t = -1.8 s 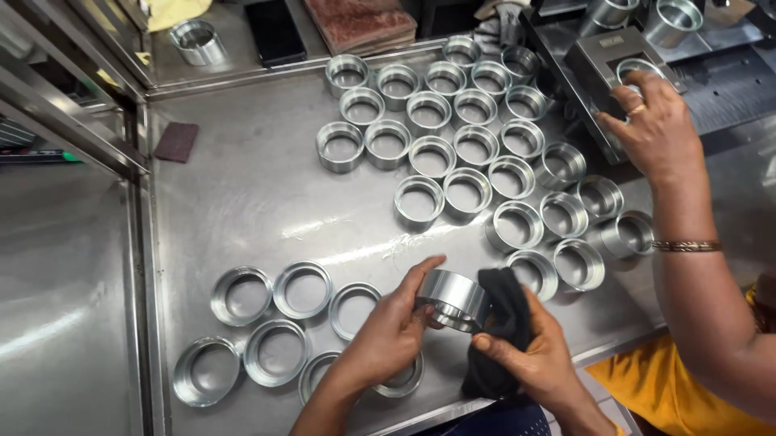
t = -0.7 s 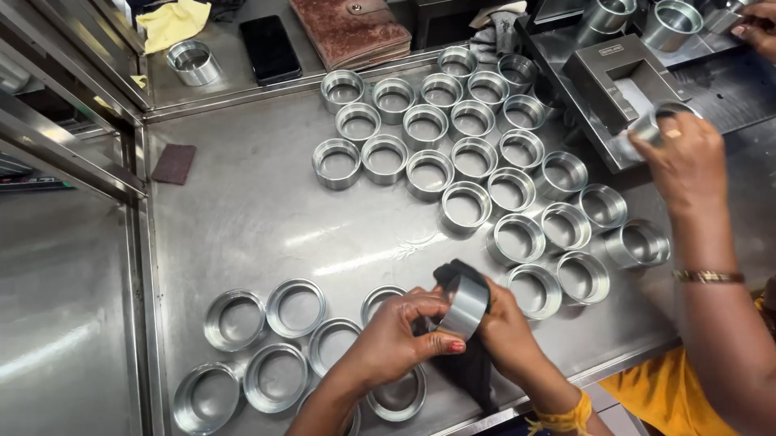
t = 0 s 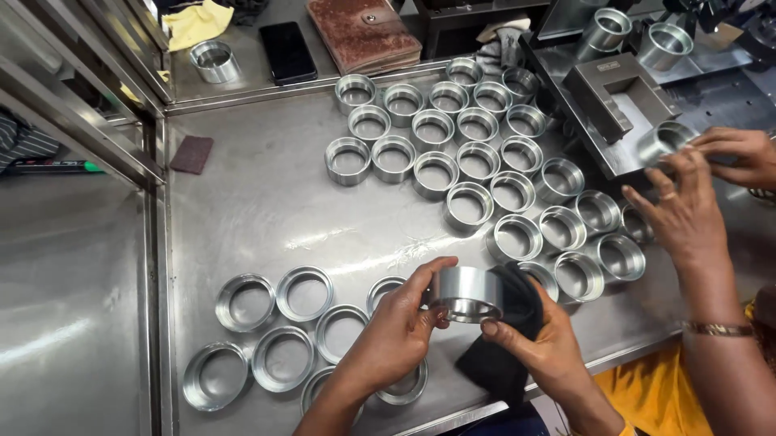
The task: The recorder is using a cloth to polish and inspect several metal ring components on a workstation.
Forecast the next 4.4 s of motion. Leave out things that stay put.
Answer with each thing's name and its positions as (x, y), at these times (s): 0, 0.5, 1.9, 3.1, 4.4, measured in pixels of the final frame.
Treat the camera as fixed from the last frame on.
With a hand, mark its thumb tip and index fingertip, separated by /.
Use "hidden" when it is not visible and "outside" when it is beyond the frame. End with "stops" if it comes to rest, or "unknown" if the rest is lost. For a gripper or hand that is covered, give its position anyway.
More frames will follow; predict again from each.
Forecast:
black cloth: (503, 339) (459, 379) (475, 326) (486, 354) (501, 352)
shiny metal ring: (467, 293) (471, 315) (466, 314) (458, 309) (363, 282)
shiny metal ring: (535, 285) (535, 285) (535, 285) (535, 285) (509, 339)
left hand: (449, 315)/(457, 268) (471, 353)/(474, 312) (472, 350)/(469, 343) (450, 312)/(463, 282) (527, 377)/(516, 358)
right hand: (489, 326)/(497, 273) (460, 333)/(447, 316) (453, 317)/(458, 284) (474, 348)/(482, 306) (691, 212)/(691, 219)

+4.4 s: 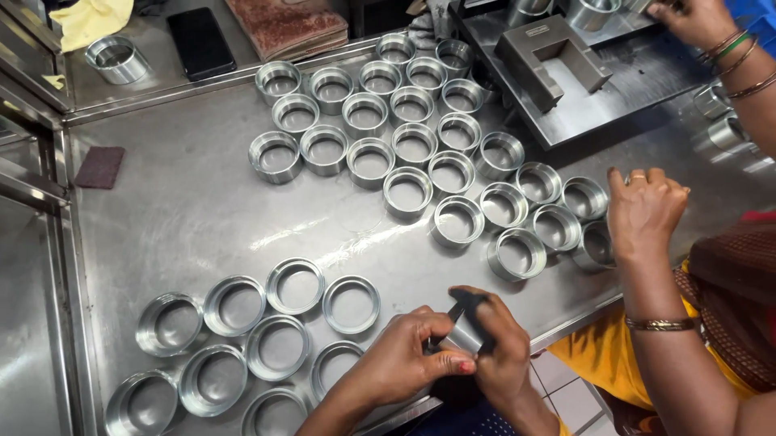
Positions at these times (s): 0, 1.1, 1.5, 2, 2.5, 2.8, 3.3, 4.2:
black cloth: (467, 339) (441, 393) (472, 319) (455, 349) (465, 330) (433, 320) (462, 283) (469, 315)
shiny metal ring: (462, 331) (402, 360) stops
shiny metal ring: (458, 222) (469, 224) (464, 315) (459, 307) (433, 277) (402, 270) (347, 257) (347, 257)
shiny metal ring: (407, 191) (407, 191) (407, 191) (407, 191) (407, 191) (414, 195) (454, 264) (423, 273)
left hand: (471, 373)/(462, 353) (452, 265)/(468, 250) (467, 349)/(466, 331) (465, 361)/(460, 330) (428, 287)/(440, 256) (396, 216)/(422, 195) (457, 291)/(454, 274) (403, 308)/(406, 241)
right hand: (634, 183)/(635, 191) (438, 399)/(452, 379) (547, 243)/(555, 233) (623, 192)/(604, 180) (599, 203)/(577, 188) (579, 191)/(564, 180) (560, 133)/(553, 116) (568, 105)/(553, 94)

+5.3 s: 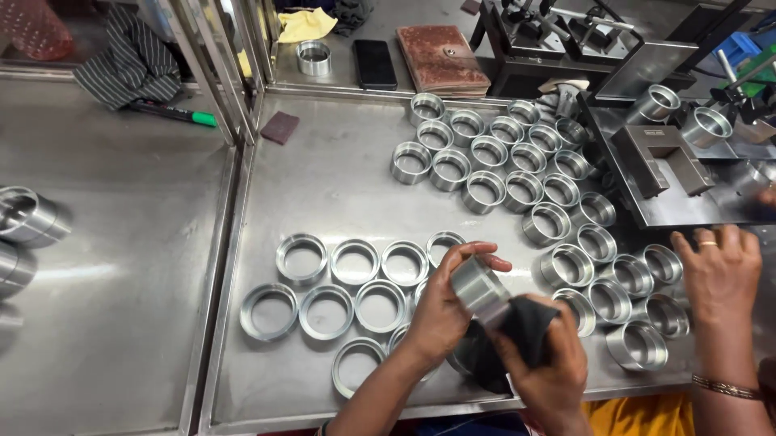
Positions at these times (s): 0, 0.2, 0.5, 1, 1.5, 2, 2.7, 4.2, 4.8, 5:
black cloth: (509, 342) (510, 357) (510, 366) (518, 360) (497, 352) (525, 326) (512, 336) hidden (534, 349) (517, 352)
shiny metal ring: (480, 289) (477, 308) (482, 316) (501, 305) (518, 295) (536, 330) (527, 330) (307, 67) (304, 61) (304, 61)
left hand: (495, 294)/(496, 247) (496, 296)/(498, 262) (506, 309)/(508, 268) (504, 319)/(511, 265) (493, 308)/(508, 261) (516, 343)/(531, 319) (507, 350)/(522, 322) (314, 93)/(314, 79) (288, 266)/(276, 259) (322, 332)/(283, 288)
right hand: (697, 247)/(687, 235) (675, 242)/(657, 225) (660, 218)/(637, 205) (657, 196)/(648, 183) (642, 191)/(665, 194) (656, 205)/(680, 214) (701, 263)/(700, 259) unknown

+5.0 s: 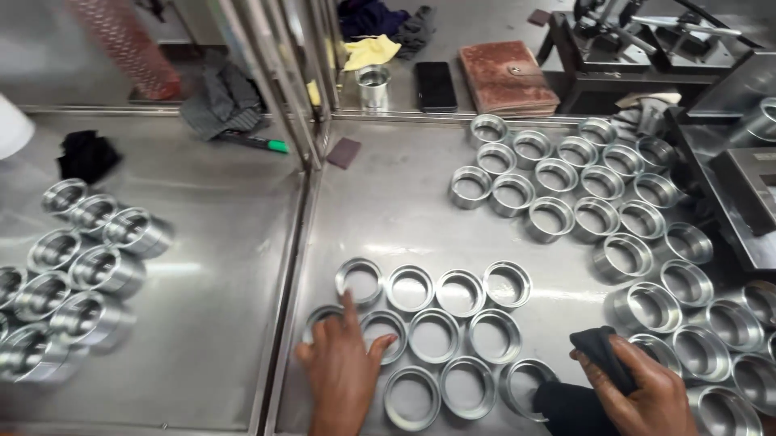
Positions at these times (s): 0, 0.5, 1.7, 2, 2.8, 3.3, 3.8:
black cloth: (588, 378) (575, 349) (576, 385) (589, 394) (598, 405) (592, 407) (583, 402)
shiny metal ring: (461, 293) (461, 293) (431, 264) (264, 243) (246, 254) stops
shiny metal ring: (359, 281) (346, 238) (233, 186) stops
shiny metal ring: (410, 288) (410, 288) (378, 275) (226, 283) (172, 235) stops
shiny metal ring: (434, 335) (434, 335) (417, 318) (276, 299) (192, 278) stops
shiny metal ring: (325, 329) (293, 281) (194, 205) stops
shiny metal ring: (383, 335) (352, 294) (233, 223) stops
shiny metal ring: (412, 397) (412, 397) (412, 397) (412, 397) (393, 371) (381, 354) (235, 347)
shiny metal ring: (468, 388) (468, 388) (468, 388) (468, 388) (468, 388) (388, 299) (203, 308)
left hand: (383, 337)/(348, 292) (333, 275)/(335, 259) (402, 299)/(416, 276) (266, 289)/(265, 263) (462, 421)/(484, 417) (362, 349)/(386, 323) (221, 337)/(214, 316)
right hand: (585, 363)/(586, 339) (563, 353)/(564, 335) (566, 370)/(569, 350) (584, 370)/(585, 348) (593, 385)/(596, 365) (589, 389)/(590, 369) (575, 378)/(580, 357)

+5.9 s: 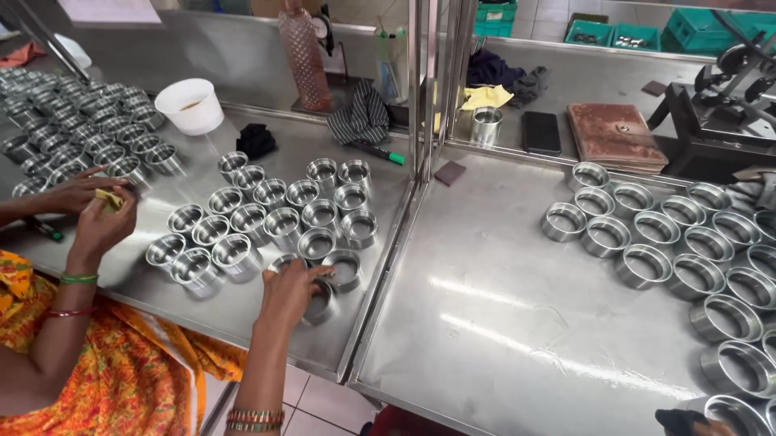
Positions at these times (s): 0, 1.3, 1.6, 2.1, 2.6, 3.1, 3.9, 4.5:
black cloth: hidden (577, 417) outside (602, 393) (562, 353) (633, 340) (512, 73) (512, 73)
grey cloth: (754, 194) (754, 194) (754, 194) (754, 194) (754, 194) (754, 194) (754, 194) outside
beige cloth: (757, 174) (757, 174) (757, 174) (757, 174) (757, 174) (757, 174) (757, 174) outside
shiny metal ring: (286, 269) (300, 242) stops
shiny metal ring: (315, 300) (316, 280) (316, 280) hidden hidden hidden hidden hidden
shiny metal ring: (342, 269) (343, 249) stops
left hand: (306, 289)/(328, 275) (605, 340)/(578, 337) (572, 368)/(571, 370) (641, 386)/(664, 357) (574, 310)/(586, 296) (640, 357)/(634, 318) (512, 283)/(520, 285) (528, 291)/(533, 295)

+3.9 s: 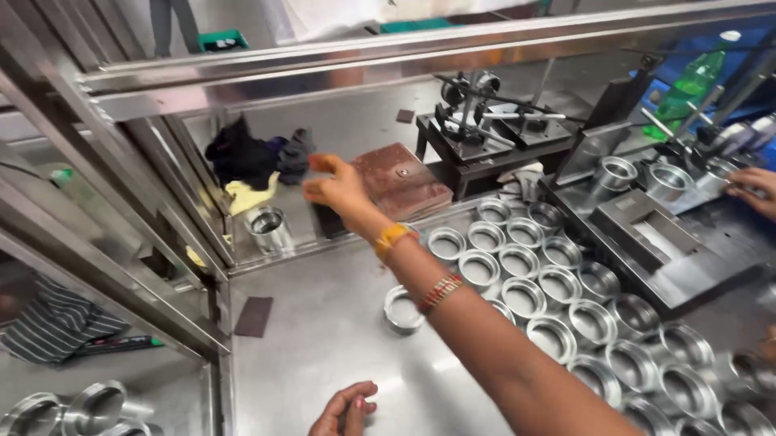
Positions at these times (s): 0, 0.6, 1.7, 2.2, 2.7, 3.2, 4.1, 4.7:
grey cloth: (519, 188) (519, 190) (431, 419) outside outside outside (379, 343) (248, 188)
beige cloth: (521, 173) (520, 174) (477, 210) (467, 206) (484, 301) (421, 399) (377, 298) (242, 160)
left hand: (361, 398)/(369, 390) (380, 398)/(386, 393) (408, 427)/(411, 367) (338, 421)/(322, 395) (379, 408)/(379, 394) (355, 401)/(374, 385) (329, 407)/(321, 385) (345, 405)/(345, 391)
right hand: (313, 179)/(318, 159) (506, 196)/(510, 178) (491, 308)/(470, 291) (480, 207)/(476, 199) (501, 282)/(487, 248) (491, 366)/(491, 355) (393, 318)/(379, 286) (301, 208)/(293, 196)

